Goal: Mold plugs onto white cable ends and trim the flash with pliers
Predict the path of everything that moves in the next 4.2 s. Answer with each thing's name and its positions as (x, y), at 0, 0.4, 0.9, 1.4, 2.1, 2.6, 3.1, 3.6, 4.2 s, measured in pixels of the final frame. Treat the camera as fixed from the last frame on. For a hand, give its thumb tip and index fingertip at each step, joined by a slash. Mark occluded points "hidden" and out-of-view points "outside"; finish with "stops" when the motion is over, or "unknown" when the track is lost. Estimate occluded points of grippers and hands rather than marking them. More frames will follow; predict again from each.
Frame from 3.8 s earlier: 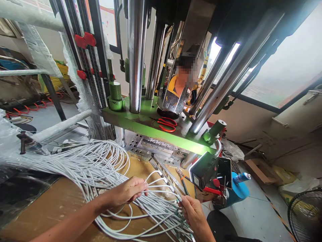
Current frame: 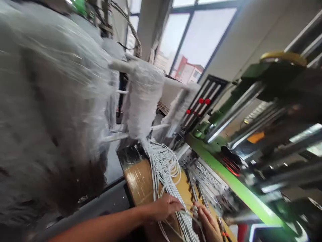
small bunch of white cables: (183, 210) (186, 212) (189, 221) (193, 214) (197, 211) (203, 214) (202, 212) (202, 209) (202, 208)
left hand: (186, 209)/(182, 221) (188, 212)/(179, 220) (192, 220)/(184, 234) (197, 212)/(189, 223) (201, 210)/(192, 223) (204, 214)/(196, 223) (201, 212)/(194, 218) (199, 208)/(196, 214) (198, 206)/(197, 213)
right hand: (192, 199)/(188, 196) (217, 215)/(202, 209) (211, 221)/(201, 215) (205, 213)/(198, 218) (209, 212)/(198, 214) (213, 215)/(206, 215) (215, 216)/(207, 212) (214, 215)/(209, 216) (213, 216)/(212, 220)

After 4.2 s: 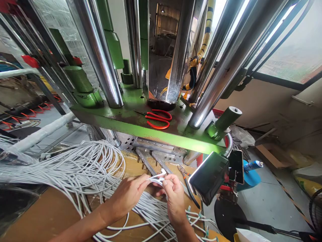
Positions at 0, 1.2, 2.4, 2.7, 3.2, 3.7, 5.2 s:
small bunch of white cables: (152, 179) (155, 193) (152, 191) (150, 191) (151, 188) (149, 179) (143, 170)
left hand: (148, 181)/(151, 186) (144, 193)/(157, 187) (143, 190)/(154, 184) (143, 186)/(153, 183) (146, 182)/(155, 181) (146, 178)/(149, 184) (142, 171)/(139, 181)
right hand: (163, 179)/(165, 181) (162, 183)/(163, 178) (162, 184)/(164, 182) (161, 185)/(164, 184) (163, 183)/(165, 183) (160, 187)/(160, 179) (159, 187)/(163, 174)

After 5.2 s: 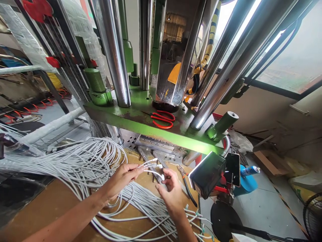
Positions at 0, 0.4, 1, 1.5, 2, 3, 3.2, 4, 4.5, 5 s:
small bunch of white cables: (145, 167) (145, 167) (149, 177) (148, 190) (149, 189) (149, 186) (149, 187) (136, 180) (72, 144) hidden
left hand: (145, 168)/(141, 178) (145, 168)/(141, 176) (148, 179)/(148, 186) (143, 187)/(152, 188) (144, 187)/(151, 190) (141, 187)/(152, 184) (141, 187)/(152, 186) (137, 180)/(140, 188) (74, 124)/(74, 138) (61, 130)/(74, 144)
right hand: (159, 184)/(163, 172) (161, 180)/(161, 177) (168, 176)/(163, 170) (160, 184)/(158, 181) (160, 184)/(159, 182) (167, 181)/(158, 174) (162, 183)/(156, 179) (154, 189)/(152, 185) (157, 186)/(156, 185) (158, 186)/(156, 186)

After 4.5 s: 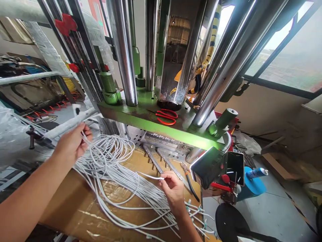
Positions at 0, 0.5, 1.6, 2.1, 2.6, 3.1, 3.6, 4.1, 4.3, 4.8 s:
single white cable: (148, 176) (149, 177) (152, 181) (153, 183) (152, 183) (152, 184) (152, 184) (149, 182) stops
small white molded plug: (162, 179) (162, 179) (160, 180) (160, 182) (159, 184) (159, 184) (158, 184) (156, 183) stops
left hand: (88, 121)/(87, 134) (78, 126)/(87, 139) (151, 181)/(156, 183) (151, 182)/(157, 184) (151, 183)/(156, 184) (151, 183)/(155, 185) (151, 183)/(154, 187) (154, 183)/(156, 190) (154, 184)/(155, 189) (153, 184)/(152, 190)
right hand: (160, 179)/(160, 178) (161, 179)/(160, 179) (158, 180)/(157, 179) (158, 182)/(157, 181) (158, 184)/(156, 182) (157, 184)/(155, 182) (158, 184)/(155, 182) (156, 182)/(156, 182) (157, 181)/(156, 182) (155, 183)/(154, 183)

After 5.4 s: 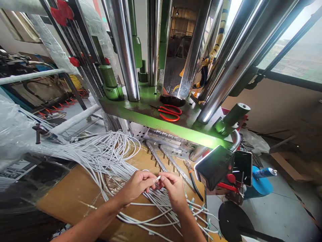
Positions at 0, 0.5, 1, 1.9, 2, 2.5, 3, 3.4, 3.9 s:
black and orange pliers: (193, 176) (193, 176) (193, 176) (196, 183) (196, 184) (160, 227) (157, 230) (155, 240) (157, 235)
single white cable: (152, 178) (153, 179) (153, 179) (144, 180) (144, 181) (140, 195) (136, 206) (136, 211) (137, 211)
small white molded plug: (158, 178) (159, 178) (159, 177) (150, 234) stops
left hand: (157, 180)/(157, 188) (159, 182)/(157, 192) (158, 180)/(155, 190) (150, 179)/(152, 185) (150, 180)/(152, 187) (148, 200)/(150, 204) (145, 208)/(141, 221) (145, 214)/(140, 225) (147, 217)/(146, 224)

